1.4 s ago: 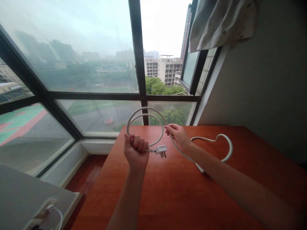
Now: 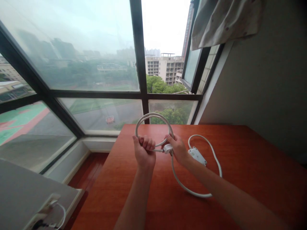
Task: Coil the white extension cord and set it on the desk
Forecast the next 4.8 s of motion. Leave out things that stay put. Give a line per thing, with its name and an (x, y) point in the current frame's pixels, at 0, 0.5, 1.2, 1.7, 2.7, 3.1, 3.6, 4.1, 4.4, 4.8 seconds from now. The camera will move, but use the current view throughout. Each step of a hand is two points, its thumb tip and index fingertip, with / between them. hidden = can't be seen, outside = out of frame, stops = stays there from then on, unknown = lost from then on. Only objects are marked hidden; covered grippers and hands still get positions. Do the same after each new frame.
white extension cord: (169, 133) (170, 138) (167, 139) (171, 141) (178, 156) (167, 159) (162, 155) (160, 154) (159, 154) (156, 156)
left hand: (136, 135)/(143, 144) (166, 159)/(167, 151) (159, 154)/(159, 156) (164, 153)/(166, 155) (151, 143)/(166, 150) (180, 162)/(184, 170) unknown
right hand: (166, 134)/(165, 141) (169, 135)/(169, 141) (173, 132)/(173, 137) (168, 138)/(174, 139) (174, 143)/(180, 143) (169, 153)/(171, 153) (167, 135)/(165, 140) (170, 143)/(168, 140) (171, 172)/(169, 176) (165, 169)/(164, 173)

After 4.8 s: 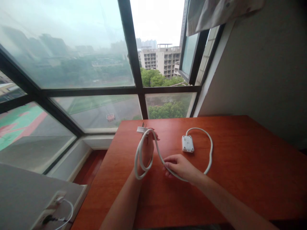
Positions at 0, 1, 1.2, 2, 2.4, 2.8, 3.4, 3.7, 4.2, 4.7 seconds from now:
white extension cord: (153, 152) (151, 155) (150, 156) (159, 156) (162, 155) (163, 158) (159, 135) (151, 133) (145, 127) (137, 126)
left hand: (154, 132)/(154, 134) (154, 129)/(151, 130) (153, 129)/(150, 132) (159, 137)/(157, 136) (151, 151)/(155, 145) (161, 149)/(165, 154) (143, 136)/(144, 143) (132, 133)/(133, 140) (136, 141)/(140, 145) (116, 132)/(124, 137)
right hand: (164, 164)/(163, 167) (156, 164)/(157, 168) (150, 161)/(149, 163) (159, 152)/(159, 150) (166, 144)/(164, 144) (168, 142)/(163, 140) (175, 145)/(174, 151) (171, 160)/(168, 162) (162, 127)/(161, 127) (169, 129)/(167, 129)

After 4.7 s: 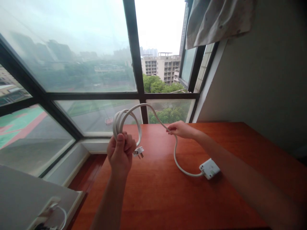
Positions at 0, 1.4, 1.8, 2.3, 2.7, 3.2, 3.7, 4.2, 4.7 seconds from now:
white extension cord: (139, 130) (165, 143) (179, 151) (176, 153) (164, 146) (169, 150) (171, 152) stops
left hand: (121, 134)/(127, 140) (153, 139)/(155, 143) (170, 151)/(172, 159) (159, 144)/(161, 150) (154, 140)/(154, 147) (157, 142)/(155, 147) (154, 140)/(158, 148) (161, 143)/(159, 152) (161, 144)/(159, 151)
right hand: (169, 134)/(166, 134) (193, 133)/(188, 133) (185, 109)/(183, 112) (197, 123)/(198, 127) (195, 141)/(193, 145) (186, 146)/(183, 145) (189, 141)/(187, 141) (199, 136)/(196, 142) (197, 137)/(196, 139)

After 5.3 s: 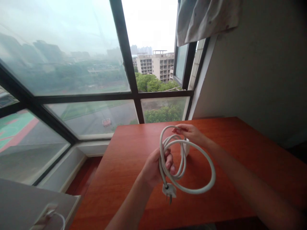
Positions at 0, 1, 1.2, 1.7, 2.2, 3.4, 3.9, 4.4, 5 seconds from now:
white extension cord: (183, 163) (167, 164) (164, 163) (163, 162) (160, 158) (160, 156) (158, 156) (157, 158) (156, 160)
left hand: (163, 145)/(168, 155) (156, 148)/(153, 154) (154, 148)/(150, 154) (149, 151)/(147, 153) (180, 176)/(168, 159) (171, 170)/(170, 164) (173, 179)/(171, 169) (143, 171)/(138, 162) (143, 170)/(142, 162)
right hand: (177, 131)/(173, 132) (165, 140)/(164, 145) (168, 143)/(166, 143) (169, 146)/(166, 145) (168, 146)/(166, 146) (171, 140)/(167, 140) (170, 143)/(167, 142) (167, 151)/(165, 146) (167, 163)/(165, 151)

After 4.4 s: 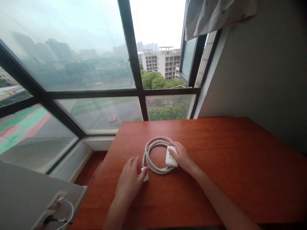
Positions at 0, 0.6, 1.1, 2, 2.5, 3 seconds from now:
white extension cord: (160, 156) (159, 157) (159, 158) (197, 140) (200, 137) (197, 135)
left hand: (146, 167)/(142, 158) (147, 167)/(145, 158) (148, 172)/(145, 159) (192, 149)/(189, 142) (196, 145)/(191, 134) (189, 143)/(183, 132)
right hand: (170, 149)/(169, 144) (170, 161)/(168, 149) (168, 168)/(168, 150) (206, 152)/(204, 135) (208, 148)/(209, 132) (196, 140)/(196, 127)

